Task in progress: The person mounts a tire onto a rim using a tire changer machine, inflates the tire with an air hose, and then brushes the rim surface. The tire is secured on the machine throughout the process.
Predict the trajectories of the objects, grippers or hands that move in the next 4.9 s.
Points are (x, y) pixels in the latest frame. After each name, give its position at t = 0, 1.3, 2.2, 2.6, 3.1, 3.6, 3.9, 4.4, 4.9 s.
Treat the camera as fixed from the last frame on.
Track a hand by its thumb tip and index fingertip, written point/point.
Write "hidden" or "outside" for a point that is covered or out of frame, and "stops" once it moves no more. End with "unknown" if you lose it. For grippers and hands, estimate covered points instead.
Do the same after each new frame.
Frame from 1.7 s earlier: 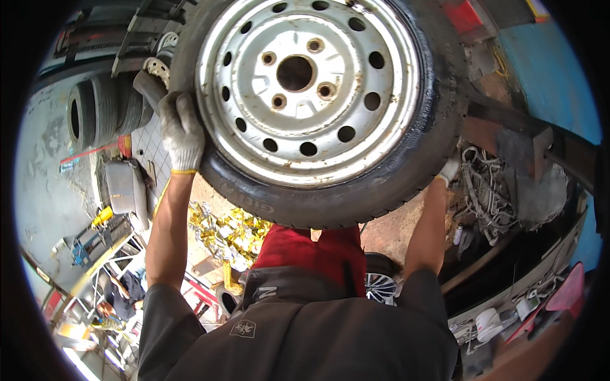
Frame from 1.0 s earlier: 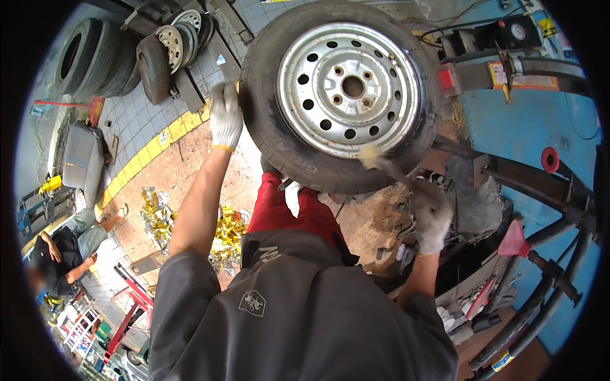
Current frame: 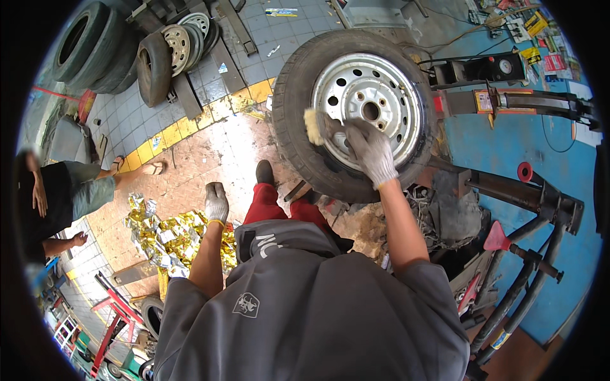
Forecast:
wooden-handled brush with pale bristles: (332, 128) (331, 89) (336, 73) (356, 59) (389, 53) (349, 80) (335, 95) (383, 76) (350, 64)
left hand: (216, 184)/(217, 186) (287, 78)/(283, 78) (284, 76)/(276, 77) stops
right hand: (351, 128)/(349, 123) (345, 83)/(348, 83) (351, 71)/(353, 75) (369, 57)/(375, 62) (396, 57)/(399, 58) (372, 84)/(367, 83) (357, 99)/(353, 96) (400, 94)/(395, 92) (362, 74)/(361, 72)

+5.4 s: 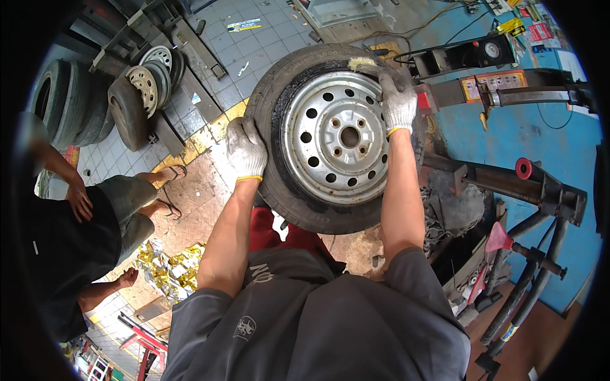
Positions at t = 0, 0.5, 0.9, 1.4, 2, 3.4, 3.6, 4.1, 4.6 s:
wooden-handled brush with pale bristles: (376, 71) (333, 76) (357, 76) (432, 186) (377, 180) (398, 82) (367, 69) (399, 79) (422, 103)
left hand: (248, 120)/(244, 121) (247, 119)/(242, 117) (246, 118)/(240, 118) (241, 116)/(230, 110) (212, 106)/(198, 108) (238, 115)/(229, 118) stops
right hand: (381, 74)/(381, 73) (348, 83)/(351, 79) (370, 81)/(370, 79) (438, 195)/(432, 190) (381, 175)/(379, 178) (421, 99)/(415, 96) (391, 78)/(388, 76) (419, 87)/(417, 82) (433, 105)/(431, 103)

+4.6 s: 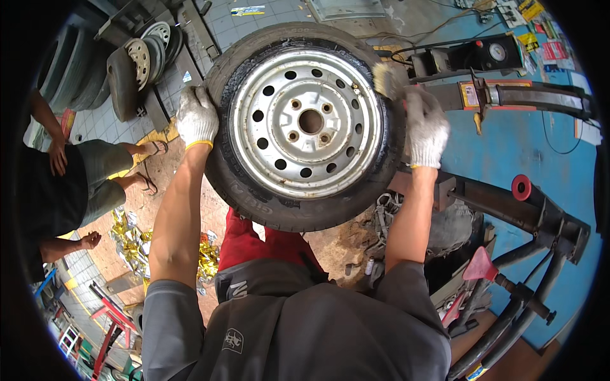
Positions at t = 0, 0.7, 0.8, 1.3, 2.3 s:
wooden-handled brush with pale bristles: (400, 90) (412, 135) (408, 126) (393, 177) (425, 171)
right hand: (413, 92)/(413, 92) (420, 131)/(422, 132) (414, 135)/(417, 135) (412, 178)/(410, 176) (427, 198)/(415, 184)

